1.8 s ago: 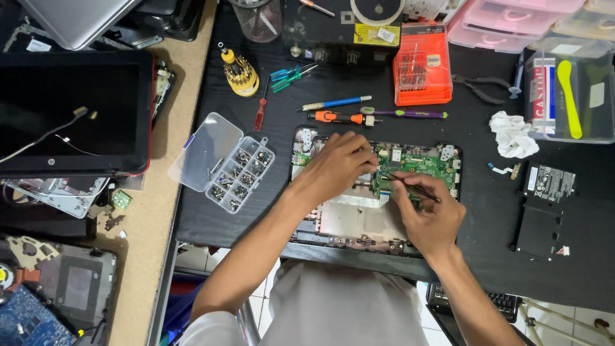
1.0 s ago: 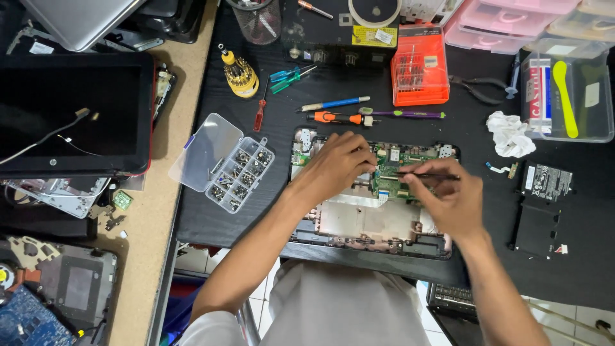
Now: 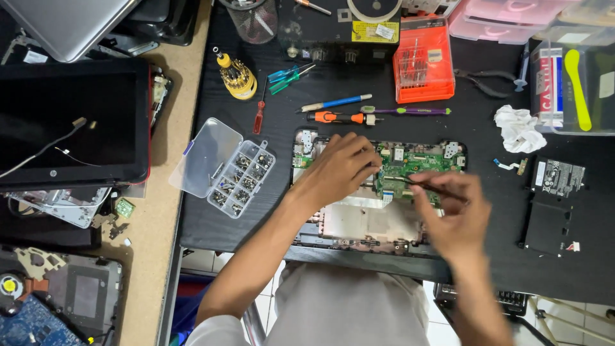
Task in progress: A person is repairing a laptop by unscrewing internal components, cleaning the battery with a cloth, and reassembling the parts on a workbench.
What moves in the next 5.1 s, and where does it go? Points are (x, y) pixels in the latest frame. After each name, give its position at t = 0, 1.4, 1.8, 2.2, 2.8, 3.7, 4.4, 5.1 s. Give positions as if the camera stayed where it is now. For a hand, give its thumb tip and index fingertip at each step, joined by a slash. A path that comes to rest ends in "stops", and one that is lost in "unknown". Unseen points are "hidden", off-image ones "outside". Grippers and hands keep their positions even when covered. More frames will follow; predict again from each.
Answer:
black tweezers: (437, 190) (403, 135) (409, 141) (409, 159) (401, 170) (417, 174) stops
right hand: (412, 187)/(435, 184) (397, 154)/(396, 123) (402, 157)/(410, 128) (398, 170)/(410, 151) (386, 174)/(396, 160) (399, 178)/(416, 173) (404, 174)/(424, 174) (401, 177)/(424, 179)

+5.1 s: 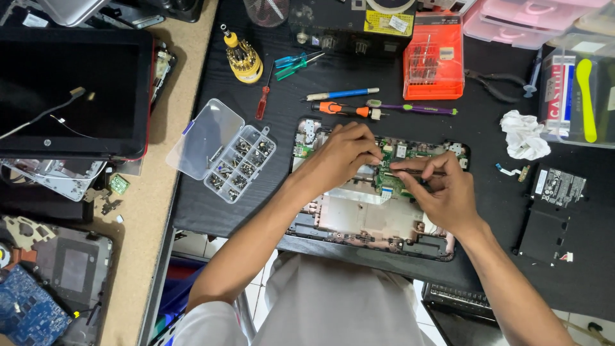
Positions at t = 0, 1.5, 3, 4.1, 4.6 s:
black tweezers: (418, 172) (425, 174) (433, 162) stops
right hand: (400, 174)/(423, 178) (406, 175)/(428, 183) (412, 163)/(434, 169) stops

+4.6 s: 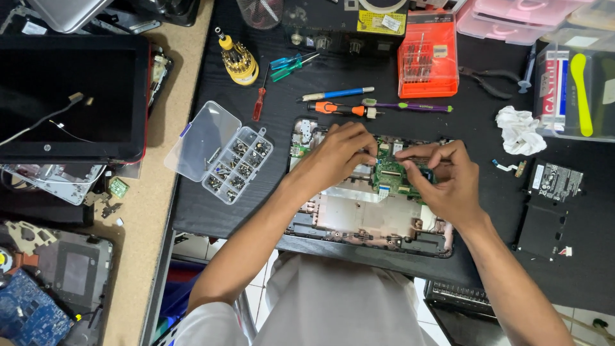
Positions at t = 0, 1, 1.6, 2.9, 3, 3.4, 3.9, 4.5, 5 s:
right hand: (405, 159)/(425, 167) (402, 161)/(420, 172) (403, 160)/(421, 169) (393, 162)/(388, 167) (395, 162)/(389, 167) (399, 159)/(393, 163) stops

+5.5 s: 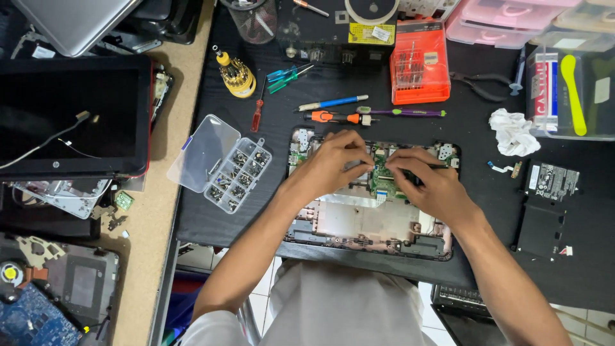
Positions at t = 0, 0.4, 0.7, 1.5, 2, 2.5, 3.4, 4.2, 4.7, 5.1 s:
black tweezers: (419, 166) (420, 168) (420, 167) (419, 169) (431, 163) (424, 166) (423, 163) (425, 163) (524, 128) (548, 130)
left hand: (369, 169)/(369, 169) (370, 168)/(370, 168) (370, 168)/(370, 168) (371, 169)/(371, 168) (369, 170)/(370, 169) (369, 170)/(369, 170) (370, 170)/(366, 171) (368, 170)/(369, 169) (357, 163)/(369, 169) (357, 164)/(374, 169)
right hand: (389, 165)/(386, 163) (387, 166)/(386, 164) (391, 168)/(386, 164) (387, 167)/(384, 166) (400, 163)/(395, 160) (392, 167)/(388, 164) (394, 164)/(389, 160) (393, 165)/(391, 161) (513, 126)/(554, 122) (535, 131)/(573, 131)

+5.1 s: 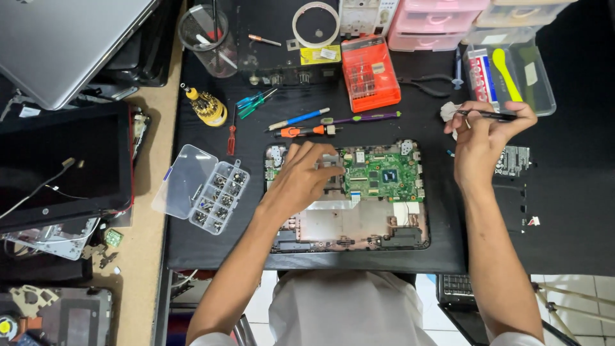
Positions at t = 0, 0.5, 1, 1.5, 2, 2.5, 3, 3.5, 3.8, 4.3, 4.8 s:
black tweezers: (485, 114) (530, 100) (504, 105) (469, 121) (414, 138) (405, 142) stops
left hand: (327, 170)/(342, 172) (326, 169)/(339, 172) (327, 167)/(336, 171) (324, 166)/(339, 177) (330, 171)/(336, 178) (338, 168)/(341, 172) (354, 164)/(345, 165) (350, 158)/(344, 166) (354, 160)/(353, 166) (355, 155)/(343, 156) (352, 174)/(348, 153)
right hand: (476, 117)/(505, 112) (506, 106)/(540, 110) (484, 111)/(515, 108) (459, 123)/(486, 112) (389, 155)/(388, 141) (398, 150)/(399, 136) (401, 147)/(405, 133) (405, 144)/(409, 130) (405, 144)/(408, 130) (399, 147)/(397, 141) (387, 152)/(382, 151)

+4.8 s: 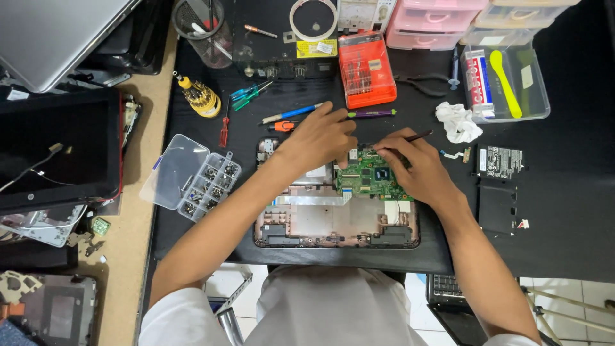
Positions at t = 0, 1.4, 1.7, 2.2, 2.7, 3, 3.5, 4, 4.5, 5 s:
black tweezers: (402, 140) (461, 112) (474, 80) (505, 89) (500, 86) stops
purple and green pry tool: (365, 114) (365, 114) (365, 114) (365, 114) (365, 114) (354, 116) (369, 166) (370, 168) (364, 155) (356, 138)
left hand: (346, 169)/(343, 149) (320, 147)/(330, 147) (322, 146)/(331, 145) (320, 150)/(329, 146) (325, 150)/(335, 154) (294, 131)/(307, 134) (302, 163)/(333, 161) (315, 162)/(326, 168) (314, 156)/(328, 157) (302, 146)/(309, 153)
right hand: (381, 148)/(376, 147) (453, 111)/(487, 116) (470, 103)/(480, 92) (525, 102)/(523, 103) (460, 106)/(462, 101) (370, 122)/(370, 114) (378, 160)/(385, 170) (377, 160)/(377, 157) (372, 148)/(373, 148) (366, 133)/(372, 129)

